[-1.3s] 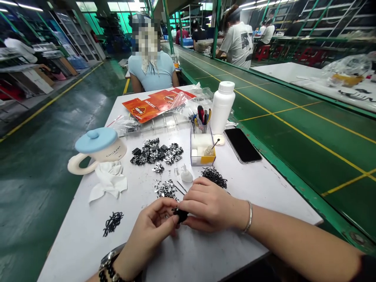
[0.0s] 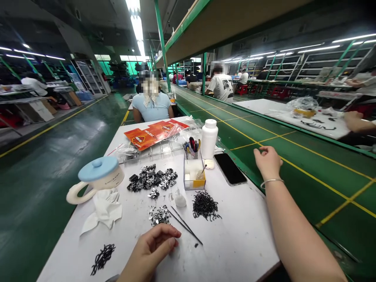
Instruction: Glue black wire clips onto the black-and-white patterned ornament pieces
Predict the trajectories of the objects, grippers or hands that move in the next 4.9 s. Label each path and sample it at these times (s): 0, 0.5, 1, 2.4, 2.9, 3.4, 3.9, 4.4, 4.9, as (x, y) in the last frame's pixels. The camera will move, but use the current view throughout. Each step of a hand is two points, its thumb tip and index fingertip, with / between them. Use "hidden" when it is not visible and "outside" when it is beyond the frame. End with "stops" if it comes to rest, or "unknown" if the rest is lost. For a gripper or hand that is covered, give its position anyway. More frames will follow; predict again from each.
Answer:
black-and-white ornament piece: hidden hidden hidden hidden hidden (178, 230) (182, 236) (182, 240) (180, 240)
left hand: (177, 236)/(178, 236) (147, 220)/(152, 218) (132, 193)/(137, 181) (188, 247)/(186, 242) (186, 263)/(188, 258) (184, 252)/(176, 220) (180, 248)/(174, 240) (184, 252)/(179, 232) (183, 253)/(183, 228)
right hand: (258, 149)/(262, 149) (209, 194)/(207, 193) (202, 211)/(196, 211) (187, 226)/(187, 232) (181, 229)/(181, 234) (181, 224)/(183, 227) (183, 220)/(185, 229) (180, 223)/(180, 214) (179, 228)/(182, 215)

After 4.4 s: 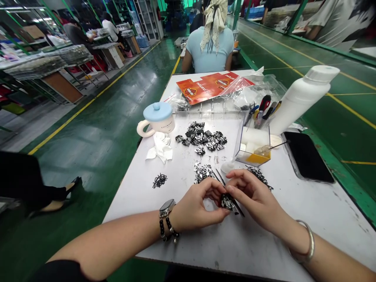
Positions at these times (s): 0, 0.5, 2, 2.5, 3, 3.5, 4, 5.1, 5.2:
black-and-white ornament piece: (228, 202) (224, 200) (222, 198) (223, 198) (223, 198) (223, 198) (223, 199) (235, 242) (228, 215)
small white glue bottle: (227, 168) (227, 168) (267, 184) (266, 186) (266, 187) (267, 187) (268, 167) (233, 163) (233, 163)
left hand: (229, 213)/(226, 194) (227, 213)/(230, 192) (227, 211)/(219, 192) (228, 212)/(220, 193) (229, 211)/(220, 193) (229, 211)/(220, 193) (229, 211)/(220, 193) (235, 262)/(237, 232) (229, 235)/(227, 209)
right hand: (229, 187)/(227, 178) (226, 190)/(227, 179) (260, 183)/(266, 185) (256, 186)/(262, 189) (256, 186)/(261, 189) (259, 186)/(262, 185) (261, 167)/(270, 166) (220, 185)/(221, 187) (227, 180)/(227, 183)

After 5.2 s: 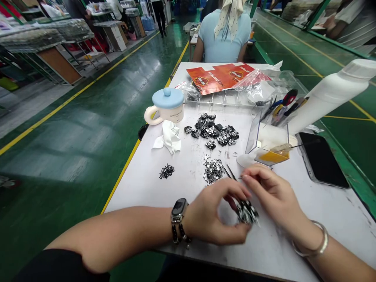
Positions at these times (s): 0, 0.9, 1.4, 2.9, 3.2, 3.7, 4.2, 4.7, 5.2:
black-and-white ornament piece: (247, 212) (237, 190) (237, 193) (240, 192) (240, 193) (240, 195) stops
black wire clip: hidden hidden (258, 189) (243, 188) (244, 190) (245, 191) stops
left hand: (248, 233)/(246, 206) (242, 208)/(236, 184) (242, 206)/(237, 185) (245, 206)/(237, 185) (244, 207)/(238, 186) (244, 208)/(238, 187) (245, 210)/(239, 188) (244, 209)/(239, 188) (242, 211)/(242, 189)
right hand: (243, 177)/(242, 180) (255, 188)/(249, 179) (254, 188)/(255, 185) (246, 189)/(246, 194) (248, 191)/(247, 196) (250, 193)/(248, 197) (252, 196)/(252, 198) (249, 200)/(248, 198) (251, 199)/(248, 199)

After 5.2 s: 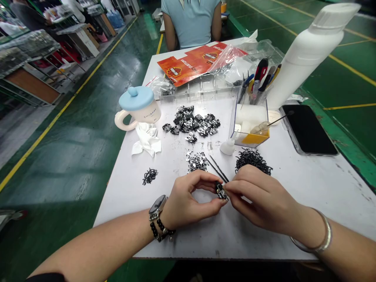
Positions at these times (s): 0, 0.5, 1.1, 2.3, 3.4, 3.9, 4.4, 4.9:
black-and-white ornament piece: (221, 190) (220, 189) (219, 186) (217, 184) (217, 176) (216, 178) (215, 179) (211, 181)
left hand: (224, 204)/(221, 182) (222, 204)/(218, 181) (222, 202)/(215, 179) (222, 197)/(214, 177) (218, 183)/(215, 172) (216, 182)/(214, 171) (214, 187)/(201, 180) (210, 187)/(202, 187)
right hand: (230, 191)/(226, 193) (224, 185)/(224, 191) (222, 186)/(221, 186) (224, 186)/(223, 189) (230, 189)/(218, 185) (296, 126)/(322, 96) (280, 119)/(279, 106) unknown

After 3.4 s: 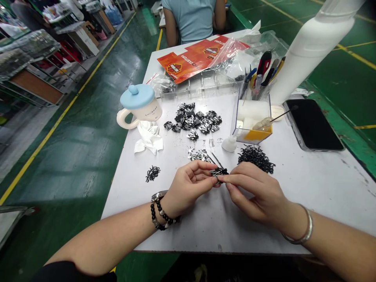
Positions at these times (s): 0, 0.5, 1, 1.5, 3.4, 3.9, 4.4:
black-and-white ornament piece: (219, 172) (218, 174) (216, 176) (213, 177) (214, 180) stops
thin applicator stick: (281, 115) (281, 115) (279, 116) hidden (272, 120) (258, 157) (240, 207)
left hand: (219, 180)/(216, 169) (218, 178)/(215, 168) (215, 183)/(203, 177) (212, 183)/(204, 183) (212, 185)/(205, 189) (210, 184)/(207, 188) (210, 185)/(209, 189)
right hand: (231, 185)/(220, 181) (299, 121)/(327, 90) (283, 115)/(282, 101) unknown

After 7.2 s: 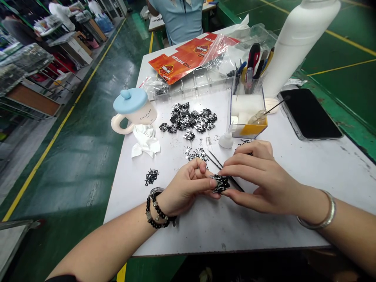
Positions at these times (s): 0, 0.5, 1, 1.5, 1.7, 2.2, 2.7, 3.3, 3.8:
black-and-white ornament piece: (220, 183) (220, 184) (219, 183) (215, 197) (227, 260) (226, 263) (225, 265) (219, 226) (219, 198)
black wire clip: hidden hidden hidden hidden hidden hidden hidden (220, 181) (229, 181)
left hand: (219, 183)/(204, 173) (219, 183)/(198, 173) (216, 180)/(206, 171) (203, 203)/(209, 185) (212, 267)/(229, 231) (220, 281)/(241, 252) (214, 280)/(233, 241) (209, 232)/(220, 211) (212, 202)/(218, 184)
right hand: (225, 187)/(223, 177) (225, 187)/(222, 176) (225, 186)/(221, 176) (224, 176)/(214, 171) (184, 173)/(185, 175) (161, 173)/(162, 175) (161, 167)/(165, 169) (223, 173)/(220, 163) (229, 187)/(232, 185)

